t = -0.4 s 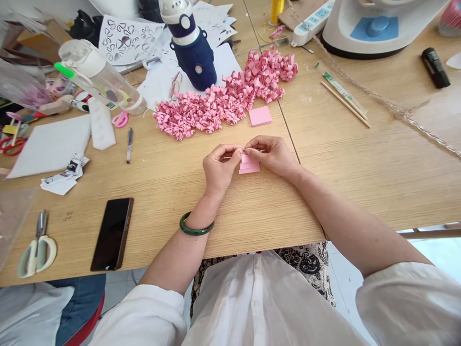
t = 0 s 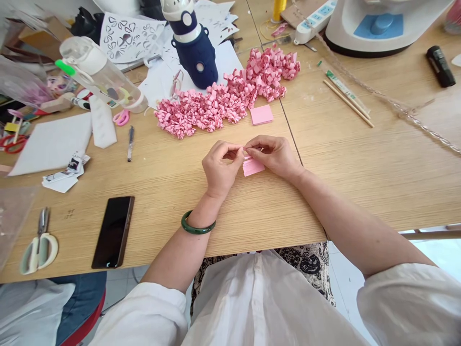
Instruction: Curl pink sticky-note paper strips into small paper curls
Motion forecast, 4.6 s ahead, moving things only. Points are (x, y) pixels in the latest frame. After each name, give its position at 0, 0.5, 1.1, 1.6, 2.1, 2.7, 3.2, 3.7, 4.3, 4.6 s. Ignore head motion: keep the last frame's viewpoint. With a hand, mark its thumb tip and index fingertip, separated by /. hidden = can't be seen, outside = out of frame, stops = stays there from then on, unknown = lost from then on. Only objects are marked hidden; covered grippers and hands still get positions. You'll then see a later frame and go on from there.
left hand: (240, 149)/(242, 151) (242, 148)/(246, 151) (244, 146)/(247, 145) (244, 150)/(246, 152) (242, 149)/(244, 149) (242, 150)/(246, 149) (244, 151)/(250, 148) (244, 146)/(249, 143) (244, 152)/(247, 153) (242, 152)/(245, 155)

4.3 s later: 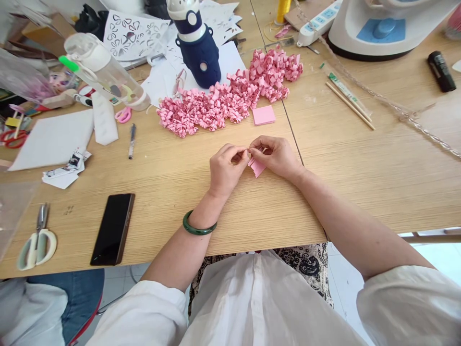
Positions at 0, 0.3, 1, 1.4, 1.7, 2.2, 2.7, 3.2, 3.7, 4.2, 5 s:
left hand: (246, 152)/(249, 152) (243, 151)/(246, 155) (238, 142)/(245, 149) (249, 149)/(249, 152) (248, 149)/(247, 153) (247, 145)/(246, 151) (249, 149)/(249, 150) (248, 151)/(245, 156) (243, 140)/(245, 149) (246, 148)/(250, 153) (249, 149)/(244, 153)

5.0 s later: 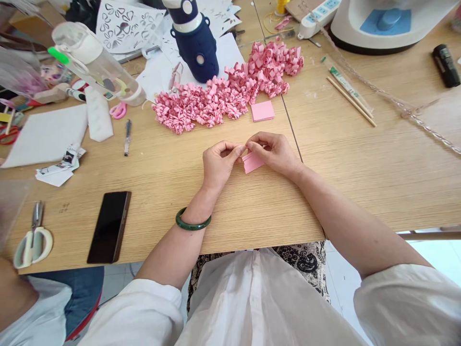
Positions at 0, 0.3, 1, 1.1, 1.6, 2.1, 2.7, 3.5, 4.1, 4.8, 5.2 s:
fringed pink sticky-note sheet: (252, 161) (255, 163) (256, 165) (256, 165) (257, 165) (258, 161) (258, 163) (259, 164) stops
left hand: (247, 146)/(242, 150) (247, 144)/(243, 149) (248, 148)/(243, 151) (248, 148)/(243, 151) (248, 146)/(242, 151) (243, 137)/(244, 149) (250, 147)/(245, 151) (249, 149)/(245, 153) stops

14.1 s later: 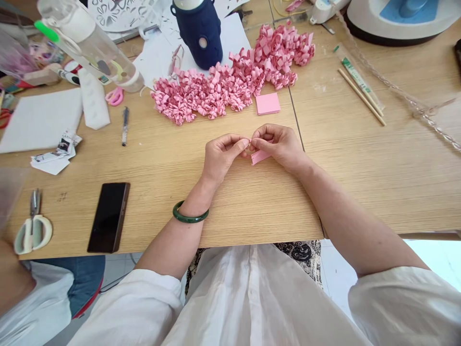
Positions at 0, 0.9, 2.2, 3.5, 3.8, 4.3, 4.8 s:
right hand: (246, 141)/(254, 142) (266, 113)/(252, 139) (245, 139)/(253, 142) (246, 138)/(253, 141) (245, 142)/(251, 142) (245, 141)/(250, 146) (246, 136)/(250, 139)

